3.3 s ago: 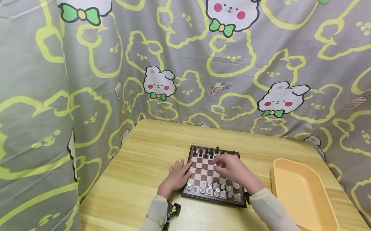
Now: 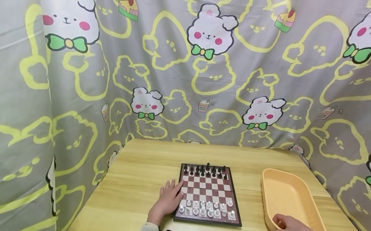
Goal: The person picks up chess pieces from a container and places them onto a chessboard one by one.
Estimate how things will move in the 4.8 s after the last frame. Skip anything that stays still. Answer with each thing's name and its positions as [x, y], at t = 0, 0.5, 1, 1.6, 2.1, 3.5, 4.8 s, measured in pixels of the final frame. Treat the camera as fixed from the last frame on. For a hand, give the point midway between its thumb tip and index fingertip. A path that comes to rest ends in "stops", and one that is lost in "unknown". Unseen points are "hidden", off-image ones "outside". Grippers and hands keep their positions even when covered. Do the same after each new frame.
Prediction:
white chess pawn: hidden hidden hidden [283, 200] [273, 190] [195, 191] [184, 197]

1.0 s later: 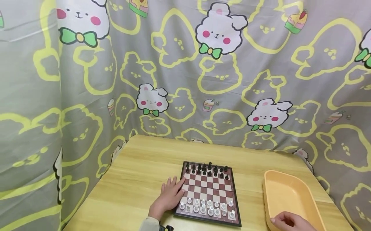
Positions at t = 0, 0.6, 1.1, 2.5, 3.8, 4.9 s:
white chess pawn: hidden [284, 203] [274, 193] [196, 189] [185, 194] [183, 197]

